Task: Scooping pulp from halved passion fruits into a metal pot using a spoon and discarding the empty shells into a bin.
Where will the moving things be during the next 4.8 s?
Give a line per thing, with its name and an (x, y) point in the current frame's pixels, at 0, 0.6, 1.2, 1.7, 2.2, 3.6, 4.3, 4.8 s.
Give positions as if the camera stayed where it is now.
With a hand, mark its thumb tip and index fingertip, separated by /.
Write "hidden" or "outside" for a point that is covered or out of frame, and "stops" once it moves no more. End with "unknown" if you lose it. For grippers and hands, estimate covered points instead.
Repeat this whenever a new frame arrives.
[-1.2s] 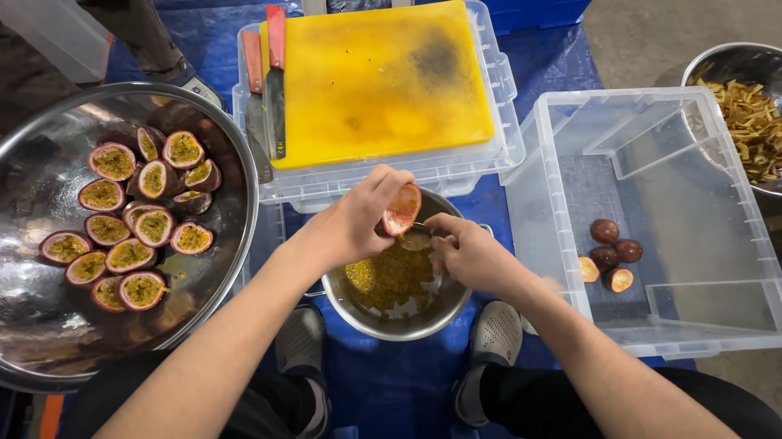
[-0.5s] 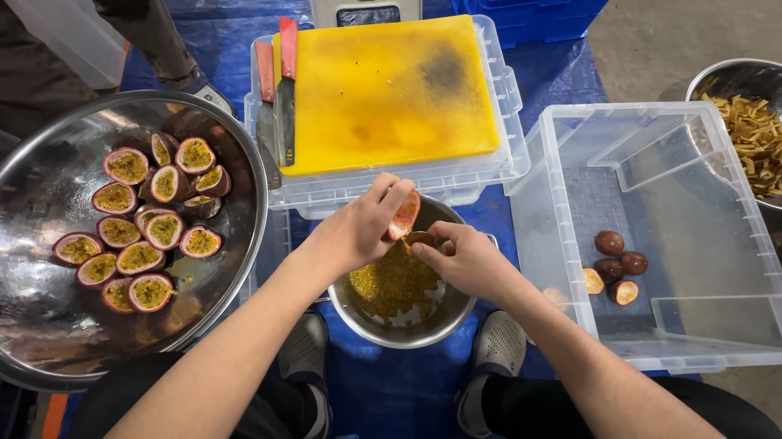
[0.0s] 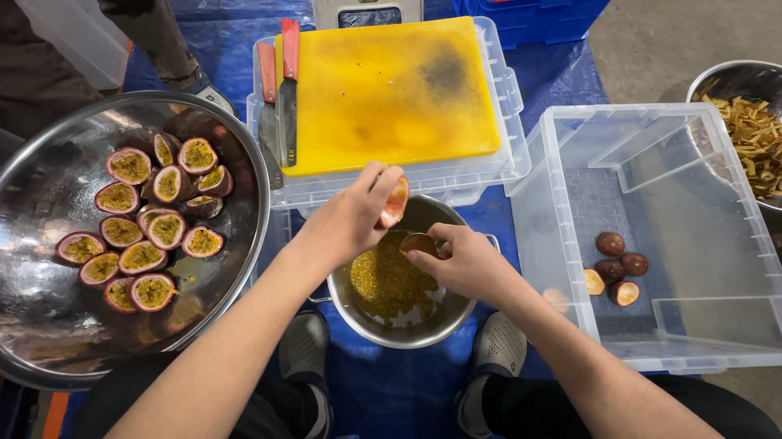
metal spoon: (419, 244) (412, 256) (419, 220) (404, 259) hidden (386, 212) (406, 199) (415, 222)
passion fruit half shell: (393, 201) (387, 177) (406, 218) (421, 192) (669, 268) hidden hidden hidden
passion fruit half with pulp: (202, 241) (202, 241) (202, 241) (202, 241) (202, 241) (230, 188) (387, 215) (401, 225)
left hand: (381, 229)/(402, 177) (409, 212)/(388, 142) (388, 244)/(418, 201) (417, 223)/(427, 178) (661, 304)/(633, 239) (255, 212)/(221, 177) (401, 229)/(373, 214) (410, 248)/(400, 213)
right hand: (418, 254)/(423, 249) (437, 284)/(418, 246) (430, 227)/(422, 226) (426, 278)/(414, 269) (447, 299)/(441, 305) (415, 236)/(399, 214) (432, 227)/(429, 217) (440, 243)/(434, 250)

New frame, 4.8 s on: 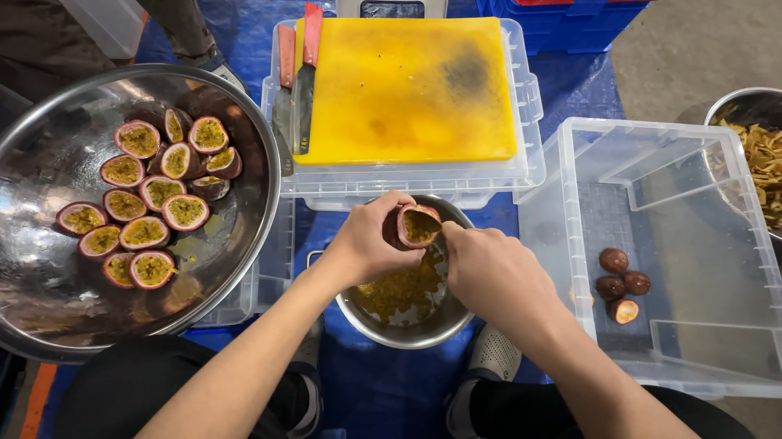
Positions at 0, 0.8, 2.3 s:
metal spoon: (430, 224) (412, 216) (415, 229)
passion fruit half with pulp: (415, 226) (402, 220) (406, 238)
left hand: (423, 250)/(415, 214) (425, 247)/(401, 204) (400, 259)/(416, 227)
right hand: (456, 248)/(447, 255) (460, 244)/(437, 214) (466, 253)/(433, 226)

